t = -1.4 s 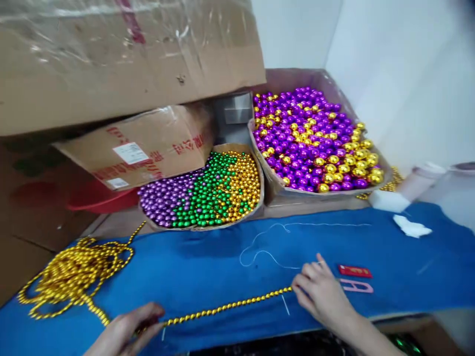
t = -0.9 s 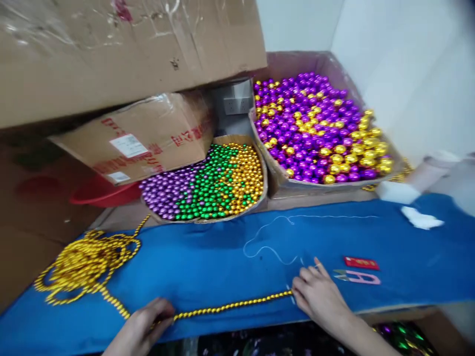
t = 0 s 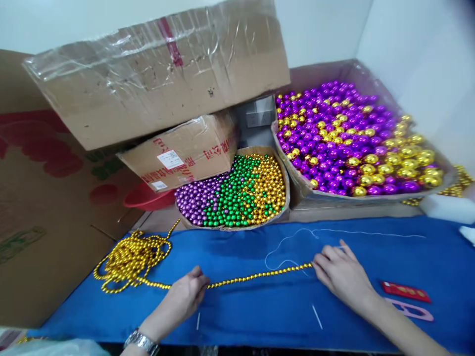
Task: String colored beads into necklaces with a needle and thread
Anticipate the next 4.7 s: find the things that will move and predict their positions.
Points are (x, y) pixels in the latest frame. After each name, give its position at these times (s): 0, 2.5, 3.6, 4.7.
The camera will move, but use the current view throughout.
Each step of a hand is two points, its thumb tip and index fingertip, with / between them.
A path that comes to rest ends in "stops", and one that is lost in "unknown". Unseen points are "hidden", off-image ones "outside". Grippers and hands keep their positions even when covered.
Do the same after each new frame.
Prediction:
short gold bead strand: (260, 275) (313, 260) (393, 231) (393, 231)
long gold bead chain: (134, 259) (168, 228) stops
pink thread snips: (408, 311) hidden (387, 292) (325, 246)
white thread: hidden (265, 232) (288, 247) (295, 250)
left hand: (205, 284)/(209, 291) (244, 244)/(248, 228) (242, 253)/(241, 254) (247, 247)/(245, 235)
right hand: (317, 263)/(317, 268) (277, 230)/(276, 238) (394, 301)/(382, 293) (318, 252)/(318, 245)

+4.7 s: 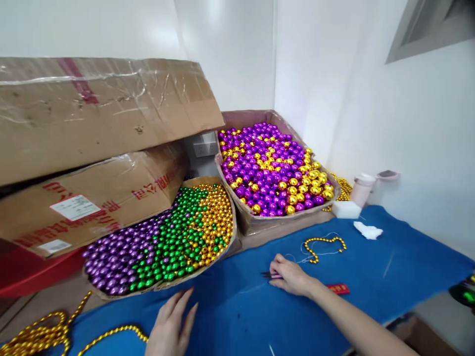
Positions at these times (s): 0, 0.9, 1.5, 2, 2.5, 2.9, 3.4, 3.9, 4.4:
pink thread snips: (275, 276) (334, 318) outside (383, 297) (374, 291) stops
long metal needle: (389, 262) (389, 262) (389, 262) (389, 262) (388, 252) (357, 259) (329, 287) stops
white thread: (252, 288) (337, 308) (335, 300) (338, 293) (315, 278) (313, 278) (313, 282) stops
left hand: (194, 307)/(193, 290) outside (379, 340)/outside (359, 291)/(358, 299) (329, 267)/(327, 277) (325, 269)/(324, 278) (327, 275)/(325, 280) stops

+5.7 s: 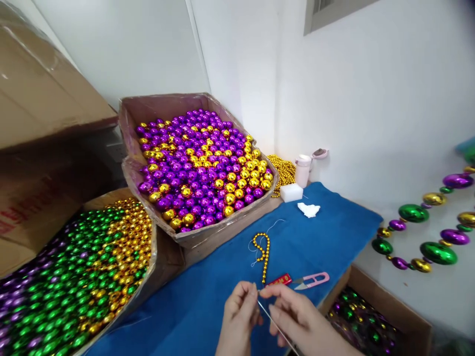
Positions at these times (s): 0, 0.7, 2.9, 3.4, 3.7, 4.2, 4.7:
short gold bead strand: (265, 246) (263, 252) hidden hidden (249, 337) (254, 353) (249, 279)
long metal needle: (275, 324) (210, 282) hidden hidden hidden (155, 321) (147, 327)
white thread: (260, 291) (228, 285) hidden hidden hidden (203, 298) (192, 320)
left hand: (257, 286)/(257, 299) (214, 265)/(219, 269) unknown
right hand: (271, 310)/(261, 307) (247, 215)/(247, 225) unknown

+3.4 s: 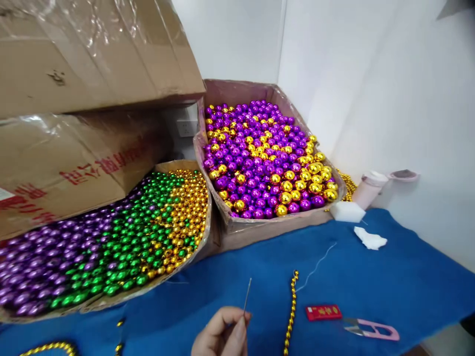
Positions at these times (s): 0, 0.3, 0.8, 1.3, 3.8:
short gold bead strand: hidden (294, 355) outside (297, 293) (289, 337)
long metal needle: hidden hidden (231, 292) (228, 292) (267, 328)
white thread: hidden hidden (269, 292) (250, 308) (275, 322)

